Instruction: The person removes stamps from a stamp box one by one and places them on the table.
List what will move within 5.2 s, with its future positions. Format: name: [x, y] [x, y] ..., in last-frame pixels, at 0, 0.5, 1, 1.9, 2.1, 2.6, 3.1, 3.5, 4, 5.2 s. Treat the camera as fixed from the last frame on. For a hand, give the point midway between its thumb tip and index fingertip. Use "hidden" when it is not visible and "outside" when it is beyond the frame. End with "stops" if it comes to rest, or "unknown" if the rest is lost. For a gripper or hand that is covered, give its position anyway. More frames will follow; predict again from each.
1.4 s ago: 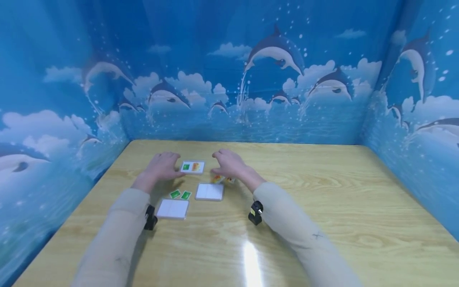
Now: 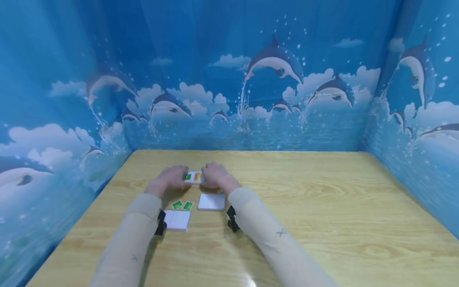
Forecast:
clear plastic stamp box lid: [194, 177] [194, 177] [193, 178] [194, 178] [194, 179] [196, 176] [202, 172] [208, 171] [220, 173] [228, 175]
right hand: [201, 179] [200, 179] [200, 179] [200, 179] [199, 178] [201, 177] [209, 171] [214, 171] [226, 170] [217, 168]

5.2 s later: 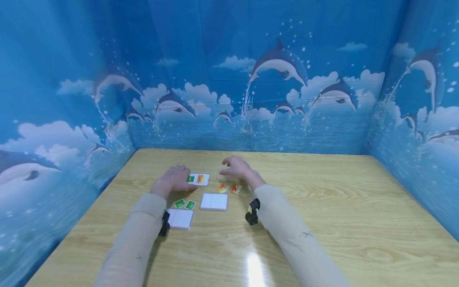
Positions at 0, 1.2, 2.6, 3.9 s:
orange stamp: [200, 179] [200, 179] [203, 177] [210, 167]
right hand: [220, 168] [203, 178] [205, 176] [214, 169]

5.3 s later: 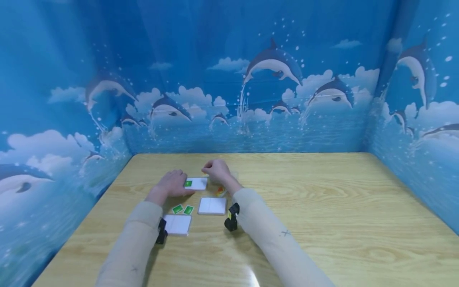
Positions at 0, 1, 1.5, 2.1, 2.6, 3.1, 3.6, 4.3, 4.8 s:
green stamp: [189, 183] [189, 183] [188, 185] [189, 185] [192, 184] [204, 175] [209, 174] [211, 178] [211, 178]
right hand: [202, 171] [188, 182] [188, 184] [190, 186] [192, 185] [205, 176] [212, 175] stops

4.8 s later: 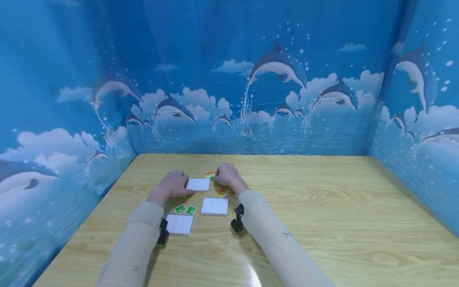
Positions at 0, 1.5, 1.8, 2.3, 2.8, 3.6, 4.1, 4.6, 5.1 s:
left hand: [190, 186] [192, 183] [196, 177] [211, 173] [224, 176] [226, 179] [226, 178] [225, 181] [225, 177]
right hand: [214, 179] [217, 176] [221, 172] [232, 173] stops

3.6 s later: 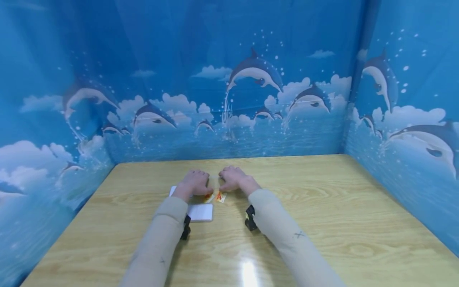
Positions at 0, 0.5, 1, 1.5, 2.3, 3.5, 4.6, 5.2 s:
clear plastic stamp box lid: [214, 183] [215, 182] [215, 181] [213, 179] [210, 179] [195, 183] [182, 189] [182, 190]
left hand: [210, 183] [210, 183] [209, 186] [209, 182] [206, 179] [190, 183] [178, 190] [178, 190]
right hand: [218, 182] [218, 182] [218, 181] [216, 180] [215, 179] [199, 183] [186, 189] [186, 190]

